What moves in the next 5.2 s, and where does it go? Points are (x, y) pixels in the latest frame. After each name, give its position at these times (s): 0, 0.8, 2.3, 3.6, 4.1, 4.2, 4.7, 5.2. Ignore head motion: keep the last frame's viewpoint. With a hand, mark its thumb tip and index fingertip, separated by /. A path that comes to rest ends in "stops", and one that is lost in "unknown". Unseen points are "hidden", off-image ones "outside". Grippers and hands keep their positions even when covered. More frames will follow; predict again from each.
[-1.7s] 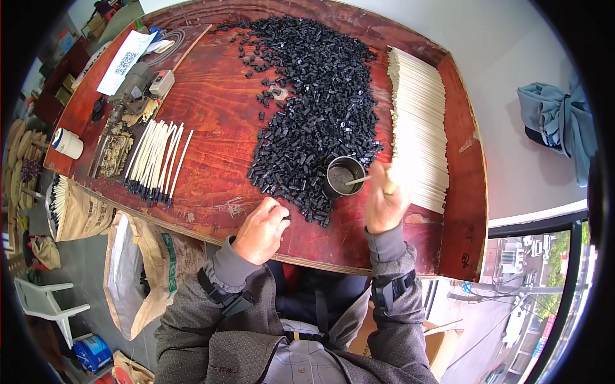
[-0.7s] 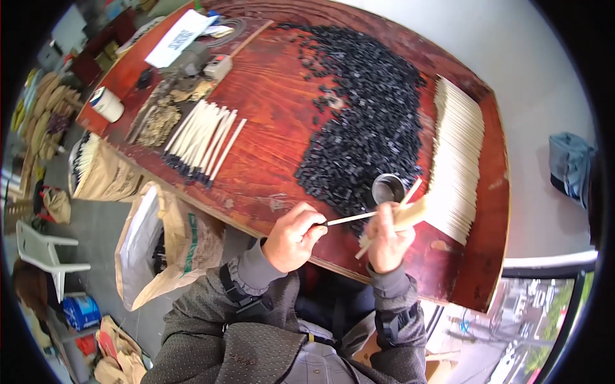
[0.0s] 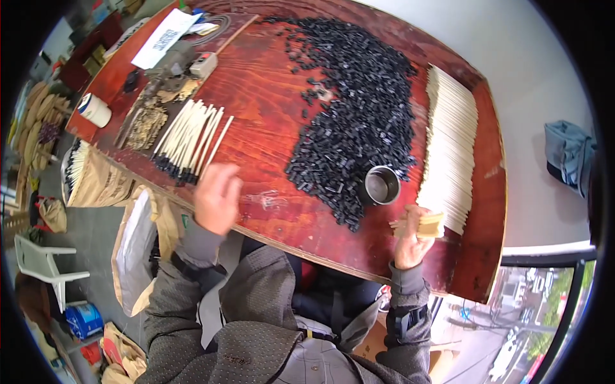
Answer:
bundle of pale wooden sticks: (419, 226) (431, 226) (422, 224) (430, 220) (411, 187) (426, 200) (420, 220) (418, 220)
pale wooden stick: hidden hidden hidden hidden hidden (400, 192) (380, 217) (378, 217)
small black plastic cap: hidden (328, 213) (243, 170) hidden hidden hidden hidden hidden
small black plastic cap: hidden (353, 229) (353, 229) hidden hidden (335, 224) (342, 226) (341, 224)
left hand: (234, 179)/(234, 168) (324, 226)/(326, 223) (240, 175)/(237, 170) (340, 241)/(343, 238) (333, 234)/(341, 227) (335, 229)/(339, 221) (336, 219)/(340, 216) (332, 220)/(335, 218)
right hand: (416, 210)/(413, 209) (424, 212)/(422, 212) (423, 204)/(411, 212) (419, 208)/(420, 212) (406, 180)/(408, 183) (414, 185)/(414, 188) (416, 201)/(404, 204) (413, 201)/(402, 204)

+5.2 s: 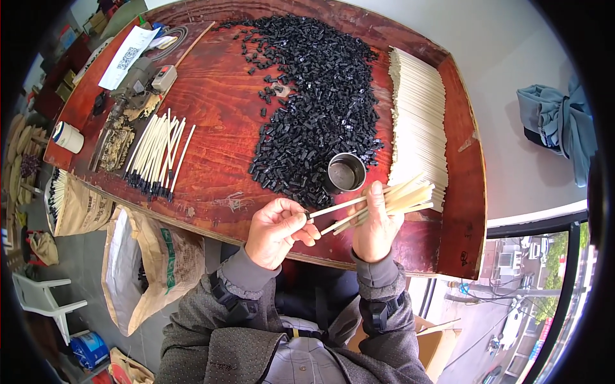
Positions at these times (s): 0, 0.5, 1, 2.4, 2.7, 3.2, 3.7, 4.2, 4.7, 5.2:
bundle of pale wooden sticks: (386, 203) (380, 203) (385, 203) (394, 179) (391, 201) (367, 210) (389, 201) (405, 207) (410, 181) (403, 196)
pale wooden stick: (344, 204) (302, 171) hidden hidden hidden hidden hidden hidden hidden hidden
pale wooden stick: hidden hidden hidden (366, 177) (350, 207) (325, 217) (192, 156) stops
pale wooden stick: hidden hidden hidden hidden hidden hidden hidden hidden (377, 180) (367, 199)
small black plastic cap: (307, 217) (256, 205) hidden hidden hidden hidden hidden hidden hidden hidden
small black plastic cap: hidden hidden hidden (287, 214) (302, 223) (293, 226) (225, 209) (174, 195) stops
small black plastic cap: (335, 226) (335, 226) (335, 226) (335, 226) (335, 226) (335, 226) (335, 226) (335, 226) (324, 223) (313, 220)
left hand: (298, 214)/(300, 211) (258, 211)/(256, 211) (181, 181)/(176, 172) (287, 220)/(288, 214) (301, 229)/(298, 223) (295, 229)/(292, 223) (182, 194)/(179, 191) (330, 235)/(329, 225) (324, 237)/(326, 233) (311, 228)/(310, 220)
right hand: (378, 184)/(368, 188) (373, 186)/(359, 189) (382, 184)/(367, 193) (377, 163)/(376, 166) (379, 180)/(371, 192) (345, 195)/(343, 204) (389, 177)/(368, 196) (405, 188)/(386, 199) (394, 167)/(389, 171) (397, 172)/(384, 185)

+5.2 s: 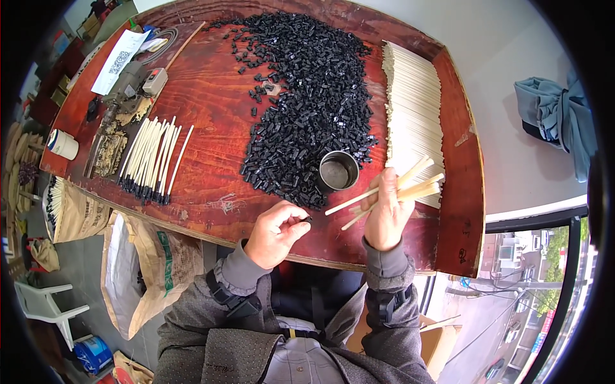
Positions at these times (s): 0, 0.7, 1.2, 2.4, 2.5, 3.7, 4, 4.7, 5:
bundle of pale wooden sticks: (398, 193) (381, 207) (375, 197) (389, 174) (391, 178) (374, 217) (354, 228) (356, 214) (372, 206)
pale wooden stick: (361, 197) (264, 150) hidden hidden hidden hidden hidden hidden hidden
pale wooden stick: hidden hidden hidden (365, 174) (365, 174) (340, 209) (325, 216) hidden hidden
small black plastic cap: (307, 220) (224, 193) hidden hidden hidden hidden hidden hidden hidden
small black plastic cap: hidden hidden hidden (252, 178) (252, 178) (287, 218) (276, 215) (123, 180) hidden
left hand: (306, 227)/(304, 220) (223, 199)/(221, 195) (153, 178)/(150, 173) (250, 199)/(253, 191) (249, 199)/(251, 192) (279, 213)/(281, 210) (265, 210)/(266, 206) (124, 178)/(122, 177) (220, 192)/(220, 182)
right hand: (391, 169)/(378, 182) (370, 183)/(358, 197) (379, 175)/(358, 193) (380, 161)/(376, 165) (383, 162)/(377, 168) (373, 196)/(359, 202) (343, 212)/(334, 208) (359, 188)/(342, 207) (378, 181)/(360, 200)

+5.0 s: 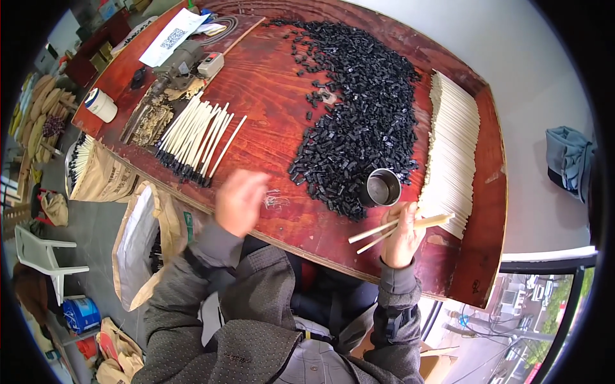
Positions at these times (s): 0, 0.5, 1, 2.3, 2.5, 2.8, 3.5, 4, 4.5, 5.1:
bundle of pale wooden sticks: (406, 225) (423, 223) (429, 208) (411, 219) (408, 218) (417, 224) (430, 208) (413, 224) (409, 217) (416, 229)
pale wooden stick: hidden (398, 217) (403, 200) (211, 145) hidden hidden hidden hidden hidden hidden
pale wooden stick: hidden hidden hidden hidden (376, 226) (388, 225) (398, 205) (368, 225) (255, 148) (231, 148)
small black plastic cap: hidden hidden hidden hidden hidden hidden (321, 214) (329, 233) (232, 181) (215, 184)
left hand: (262, 187)/(264, 177) (310, 206)/(310, 199) (313, 212)/(316, 206) (203, 181)/(203, 174) (282, 197)/(284, 190) (304, 198)/(307, 191) (319, 220)/(316, 212) (328, 237)/(327, 230) (234, 187)/(233, 181) (324, 224)/(329, 216)
right hand: (415, 203)/(395, 217) (428, 201)/(410, 213) (425, 184)/(414, 200) (414, 198)/(387, 210) (409, 199)/(388, 216) (415, 203)/(396, 219) (427, 185)/(409, 205) (400, 197)/(385, 216) (410, 197)/(393, 209) (413, 207)/(397, 223)

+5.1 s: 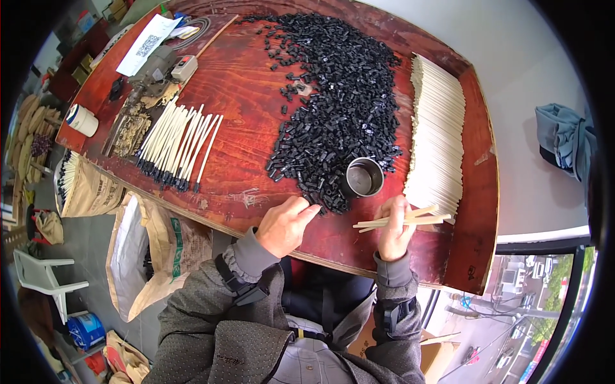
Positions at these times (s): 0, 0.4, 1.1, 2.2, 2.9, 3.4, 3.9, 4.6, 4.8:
bundle of pale wooden sticks: (406, 219) (408, 215) (400, 173) (376, 207) (383, 212) (421, 191) (396, 203) (370, 204) (377, 211)
pale wooden stick: hidden hidden (378, 184) (314, 165) hidden hidden hidden hidden hidden
pale wooden stick: hidden hidden hidden hidden hidden (395, 187) (365, 204) (319, 199) (207, 129)
small black plastic cap: hidden hidden (304, 210) (270, 199) hidden hidden hidden hidden hidden
small black plastic cap: hidden hidden hidden hidden hidden (293, 205) (307, 218) (284, 209) hidden
left hand: (310, 219)/(315, 210) (310, 217)/(311, 213) (301, 216)/(302, 213) (267, 204)/(265, 199) (291, 202)/(296, 195) (292, 210)/(294, 205) (306, 223)/(305, 216) (281, 214)/(278, 206) (183, 173)/(181, 172)
right hand: (401, 196)/(385, 214) (400, 196)/(388, 212) (389, 165)/(390, 180) (370, 186)/(361, 203) (391, 191)/(371, 210) (417, 175)/(399, 187) (403, 178)/(382, 199) (363, 186)/(349, 199) (382, 190)/(363, 200)

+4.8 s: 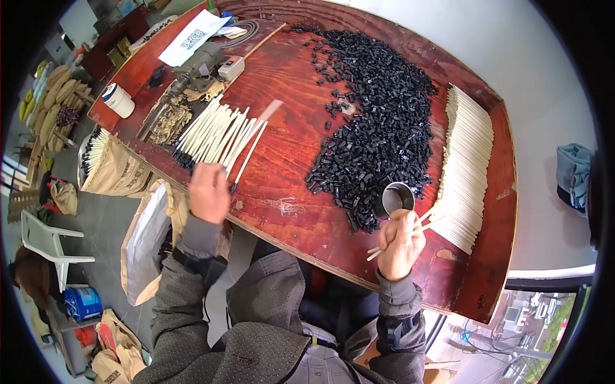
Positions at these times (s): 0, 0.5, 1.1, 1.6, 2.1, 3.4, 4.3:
bundle of pale wooden sticks: (406, 233) (404, 233) (441, 220) (427, 221) (411, 234) hidden hidden
pale wooden stick: hidden hidden hidden (410, 219) (384, 231) hidden hidden
pale wooden stick: hidden hidden hidden hidden hidden (425, 240) (393, 234)
small black plastic cap: hidden hidden (312, 205) (333, 220) (343, 238) hidden hidden
small black plastic cap: hidden hidden hidden hidden hidden (347, 223) (345, 239)
left hand: (222, 171)/(220, 170) (288, 194)/(291, 187) (312, 208)/(312, 203) (331, 224)/(330, 218) (342, 242)/(342, 236) (344, 237)/(350, 230) (342, 246)/(342, 239)
right hand: (413, 214)/(394, 221) (419, 214)/(392, 231) (436, 200)/(424, 211) (428, 199)/(413, 218) (402, 209)/(388, 228) (443, 222)/(417, 229) (426, 209)/(401, 232)

